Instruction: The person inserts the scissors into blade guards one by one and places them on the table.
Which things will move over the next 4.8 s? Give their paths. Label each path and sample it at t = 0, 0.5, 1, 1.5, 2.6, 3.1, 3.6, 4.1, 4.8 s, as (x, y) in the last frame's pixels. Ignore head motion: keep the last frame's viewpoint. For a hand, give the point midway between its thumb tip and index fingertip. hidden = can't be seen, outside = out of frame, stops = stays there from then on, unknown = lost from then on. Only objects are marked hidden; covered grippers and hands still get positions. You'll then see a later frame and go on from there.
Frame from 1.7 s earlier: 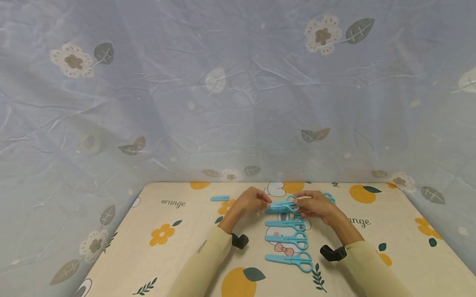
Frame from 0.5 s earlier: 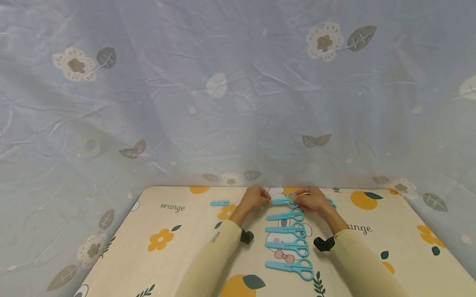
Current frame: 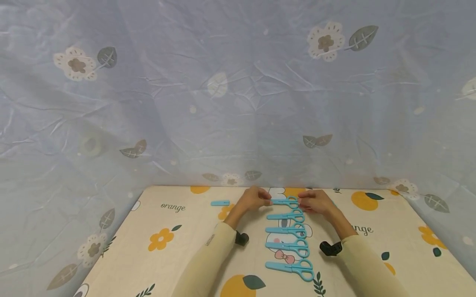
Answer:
left hand: (270, 201) (266, 201) (258, 201) (249, 199) (226, 192) (222, 199) (219, 202) (220, 206) (224, 206)
right hand: (298, 198) (312, 197) (324, 198) (329, 200) (334, 195) (327, 200) (327, 203) (326, 206) (325, 207)

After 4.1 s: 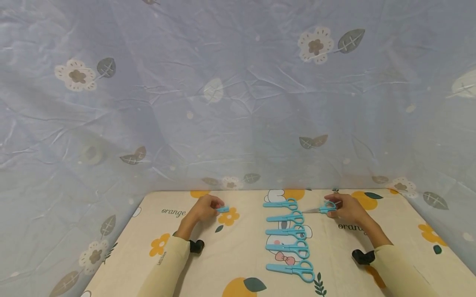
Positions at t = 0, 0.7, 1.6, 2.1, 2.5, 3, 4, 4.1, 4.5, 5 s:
blue scissors: (321, 210) (318, 210) (319, 215) (315, 218) (312, 218) (309, 219) (299, 219) stops
blue blade guard: (221, 210) (223, 210) (228, 211) (234, 212) (239, 214) (245, 215) (248, 219) (248, 219) (250, 219) (252, 218)
left hand: (219, 210) (223, 210) (226, 211) (233, 211) (237, 213) (243, 215) (249, 219) (249, 219) (251, 219) (253, 218)
right hand: (325, 207) (324, 208) (325, 210) (321, 213) (318, 215) (314, 215) (304, 215) stops

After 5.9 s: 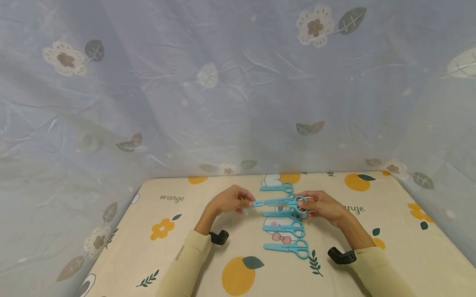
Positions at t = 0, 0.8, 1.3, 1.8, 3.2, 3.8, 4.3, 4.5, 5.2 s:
blue scissors: (289, 202) (287, 203) (285, 203) (283, 205) (282, 209) stops
blue blade guard: (255, 204) (259, 206) (263, 205) (264, 207) (270, 210) (270, 210) (271, 211) stops
left hand: (253, 204) (257, 206) (260, 206) (261, 205) (264, 209) (265, 210) (267, 209) stops
right hand: (295, 200) (294, 200) (292, 201) (289, 201) (286, 203) stops

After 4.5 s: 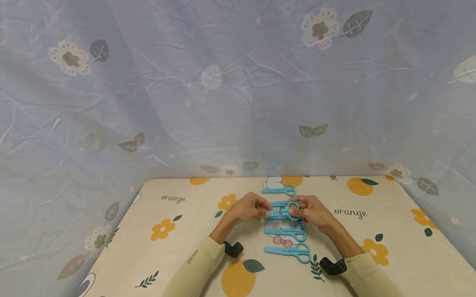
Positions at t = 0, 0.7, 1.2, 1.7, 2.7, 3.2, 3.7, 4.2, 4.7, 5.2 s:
blue scissors: (283, 212) (283, 213) (283, 213) (283, 215) (280, 216) (278, 212) (269, 207) (256, 204) (247, 203) (245, 206)
blue blade guard: (273, 214) (275, 215) (275, 215) (276, 216) (274, 216) (269, 211) (260, 207) (247, 204) (239, 202) (237, 206)
left hand: (269, 212) (271, 212) (271, 213) (271, 215) (270, 214) (262, 208) (252, 204) (243, 201) (234, 199) (232, 203)
right hand: (287, 207) (287, 207) (287, 207) (286, 209) (283, 210) (285, 206) (288, 205) (295, 205) (308, 206) (315, 207)

